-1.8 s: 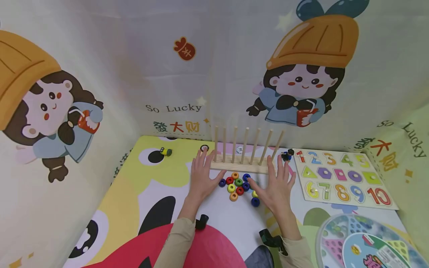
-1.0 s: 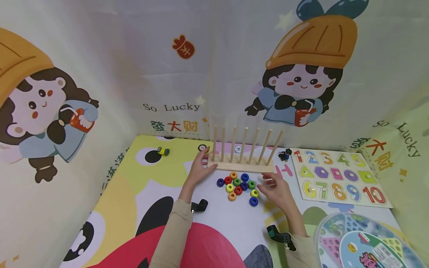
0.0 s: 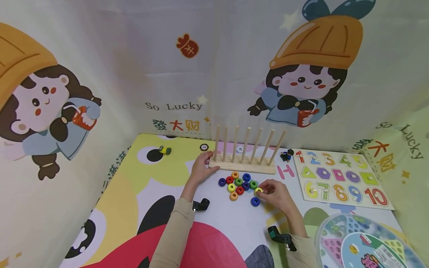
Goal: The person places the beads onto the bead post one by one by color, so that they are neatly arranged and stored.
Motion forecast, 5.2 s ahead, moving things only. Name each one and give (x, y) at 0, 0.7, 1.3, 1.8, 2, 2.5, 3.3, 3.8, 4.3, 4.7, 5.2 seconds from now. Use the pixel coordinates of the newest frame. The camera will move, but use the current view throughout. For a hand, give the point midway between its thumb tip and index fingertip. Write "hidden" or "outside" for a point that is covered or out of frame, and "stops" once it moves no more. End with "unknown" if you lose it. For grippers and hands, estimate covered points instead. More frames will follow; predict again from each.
yellow bead: (259, 191) (262, 190) (260, 158) (235, 135) (226, 126) (222, 122) (215, 159) stops
right hand: (258, 193) (262, 192) (260, 158) (234, 135) (225, 127) (220, 122) (220, 125) (245, 153) (238, 180) (231, 190) (229, 190)

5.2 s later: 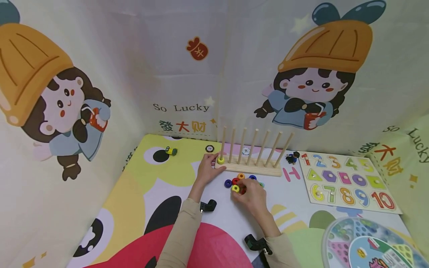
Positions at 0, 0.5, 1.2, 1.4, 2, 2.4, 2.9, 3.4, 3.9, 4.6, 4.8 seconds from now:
yellow bead: (235, 189) (236, 174) (229, 147) (227, 136) (226, 125) (225, 130) (222, 157) stops
green bead: (260, 186) (260, 186) (260, 186) (260, 186) (260, 186) (260, 186) (260, 186) (260, 186) (260, 186) (260, 175) (257, 167)
right hand: (235, 191) (235, 177) (228, 148) (226, 138) (225, 125) (225, 125) (243, 140) (259, 169) (260, 187) (260, 177) (257, 168)

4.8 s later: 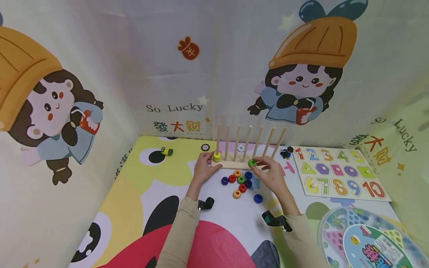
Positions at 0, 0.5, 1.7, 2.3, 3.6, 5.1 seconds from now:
green bead: (252, 164) (243, 151) (230, 124) (225, 159) stops
green bead: (241, 180) (241, 180) (241, 180) (241, 180) (240, 180) (240, 170)
right hand: (252, 165) (243, 151) (228, 124) (232, 128) (243, 179) (238, 171)

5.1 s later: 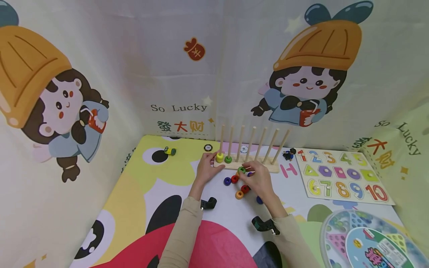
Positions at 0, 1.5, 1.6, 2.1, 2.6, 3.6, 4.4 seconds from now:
green bead: (242, 170) (233, 125) (233, 125) (229, 157) stops
blue bead: (251, 176) (251, 176) (251, 176) (251, 176) (251, 176) (250, 176) (251, 164)
right hand: (241, 171) (233, 125) (233, 125) (240, 129) (252, 158) (251, 177) (250, 164)

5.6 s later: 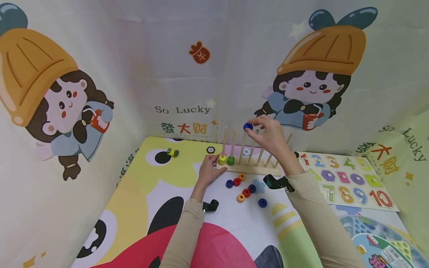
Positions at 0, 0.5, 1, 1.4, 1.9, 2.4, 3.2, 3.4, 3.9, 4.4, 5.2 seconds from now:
blue bead: (248, 127) (239, 163) stops
blue bead: (263, 203) (263, 203) (263, 203) (263, 203) (263, 203) (263, 203) (263, 201) (263, 199) (263, 189) (259, 173) (250, 127)
right hand: (248, 127) (251, 131) (265, 155) (271, 177) (269, 195) (266, 205) (264, 205) (264, 202) (265, 191) (261, 174) (250, 128)

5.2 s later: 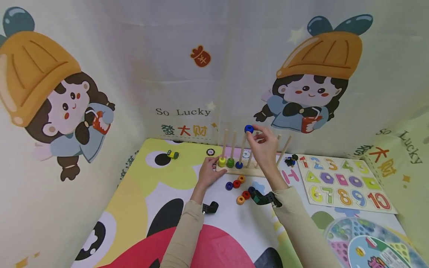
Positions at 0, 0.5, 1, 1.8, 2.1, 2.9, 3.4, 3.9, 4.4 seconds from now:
blue bead: (249, 130) (243, 141) (240, 162) stops
dark purple bead: (251, 190) (251, 190) (251, 190) (253, 190) (253, 187) (258, 164) (264, 145) (260, 131) (249, 162)
right hand: (250, 130) (247, 131) (250, 156) (252, 192) (253, 190) (259, 166) (265, 146) (261, 132) (259, 133)

